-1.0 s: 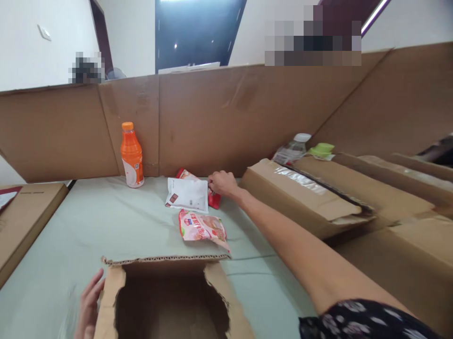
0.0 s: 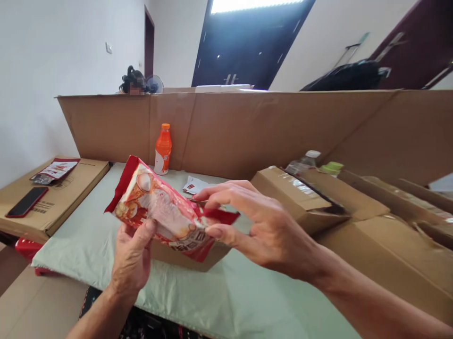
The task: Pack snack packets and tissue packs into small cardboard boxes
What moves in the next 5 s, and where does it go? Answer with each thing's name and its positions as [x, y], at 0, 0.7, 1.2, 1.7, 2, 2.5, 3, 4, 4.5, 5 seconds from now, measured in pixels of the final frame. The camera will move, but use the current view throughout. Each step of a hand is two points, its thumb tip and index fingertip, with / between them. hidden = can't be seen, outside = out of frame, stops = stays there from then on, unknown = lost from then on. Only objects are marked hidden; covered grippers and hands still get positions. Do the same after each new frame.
small cardboard box with notched flaps: [188, 252] [188, 252] [189, 239] [189, 231] [187, 228] [190, 232] [190, 235] [191, 241] [189, 248] hidden
red snack packet: [166, 212] [251, 165] [178, 209] [174, 238] [175, 245] [182, 247] [182, 247] [188, 251] [189, 253] [192, 250]
white flat packet: [196, 186] [196, 186] [196, 186] [196, 186] [196, 186] [196, 186] [204, 186] [224, 168] [200, 204] [178, 240]
left hand: [156, 219]/[152, 198] [176, 234]/[177, 220] [162, 238]/[157, 237] [161, 243]/[164, 241] [168, 251]/[166, 248] [163, 265]/[176, 254] unknown
right hand: [204, 223]/[202, 211] [222, 186]/[225, 174] [192, 220]/[187, 213] [187, 241]/[186, 245] [189, 243]/[185, 249] [225, 191]/[222, 190] [203, 186]/[204, 181] [231, 169]/[236, 172] [216, 204]/[220, 211] [197, 250]/[190, 245]

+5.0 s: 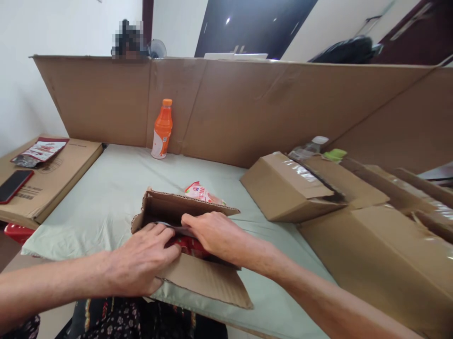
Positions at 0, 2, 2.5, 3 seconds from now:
small cardboard box with notched flaps: hidden [184, 236] [178, 229] [173, 222]
white flat packet: [177, 229] [169, 221] stops
pink snack packet: [203, 194] [179, 219] [173, 212] [175, 216]
right hand: [196, 238]/[189, 233] [197, 229]/[197, 230] [180, 217]/[181, 225] [185, 226]/[186, 226]

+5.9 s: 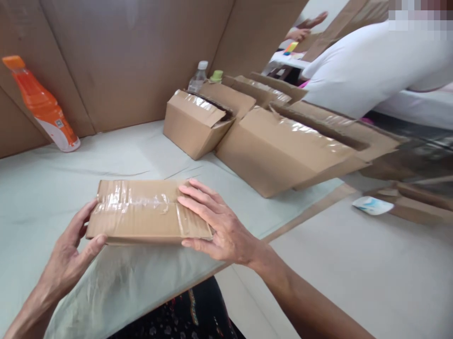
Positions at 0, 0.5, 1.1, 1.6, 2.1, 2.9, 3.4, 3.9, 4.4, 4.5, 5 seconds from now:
small cardboard box with notched flaps: [149, 211] [222, 175] [223, 171] [235, 169] [233, 159] [231, 164] stops
left hand: [102, 230]/[97, 200] [191, 160]/[177, 147] [208, 201]/[199, 172] [222, 211]/[219, 180] [214, 212]/[219, 188] unknown
right hand: [181, 242]/[177, 198] [251, 189]/[265, 161] [257, 182]/[266, 162] [266, 179]/[279, 164] [266, 175]/[296, 148] [114, 218]/[116, 198] [99, 256]/[97, 232] [104, 264]/[101, 242] [104, 313]/[97, 275] [103, 324]/[95, 283] outside/[92, 300]

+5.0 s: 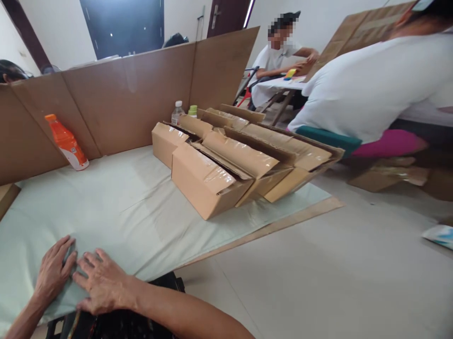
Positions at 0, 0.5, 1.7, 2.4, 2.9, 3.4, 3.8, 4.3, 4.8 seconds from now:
small cardboard box with notched flaps: [207, 181] [207, 181] [191, 184] [154, 242] [147, 240] [80, 239] outside outside outside
red snack packet: hidden hidden [163, 179] [125, 244] [100, 244] [89, 148] [79, 197] [78, 188] [78, 188]
white flat packet: hidden hidden hidden [125, 238] [108, 232] [93, 167] hidden hidden hidden
pink snack packet: hidden hidden [172, 172] [123, 227] [110, 229] [112, 130] [92, 187] [93, 177] [93, 177]
small taped cardboard box: [170, 142] [170, 142] [170, 142] [170, 142] [170, 142] [170, 142] [170, 142] [170, 142] [163, 152]
left hand: [72, 253]/[74, 241] [74, 251]/[76, 240] [86, 253]/[83, 237] [97, 265]/[99, 208] [98, 267]/[93, 211] [42, 281]/[24, 241] outside unknown
right hand: [71, 309]/[75, 274] [124, 279]/[118, 258] [178, 190]/[173, 192] [142, 242]/[128, 230] [127, 225]/[131, 240] [108, 148]/[120, 150] [98, 179]/[100, 177] [160, 163]/[159, 156] [163, 146]/[165, 147]

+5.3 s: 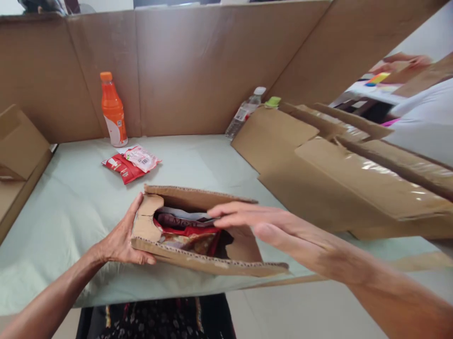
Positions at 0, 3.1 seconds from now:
bunch of red, brown and white packets: [188, 231] [199, 136]
small taped cardboard box: [361, 193] [221, 213]
left hand: [152, 267]/[136, 193] [142, 247]/[121, 201]
right hand: [246, 231]/[213, 229] [245, 217]/[249, 226]

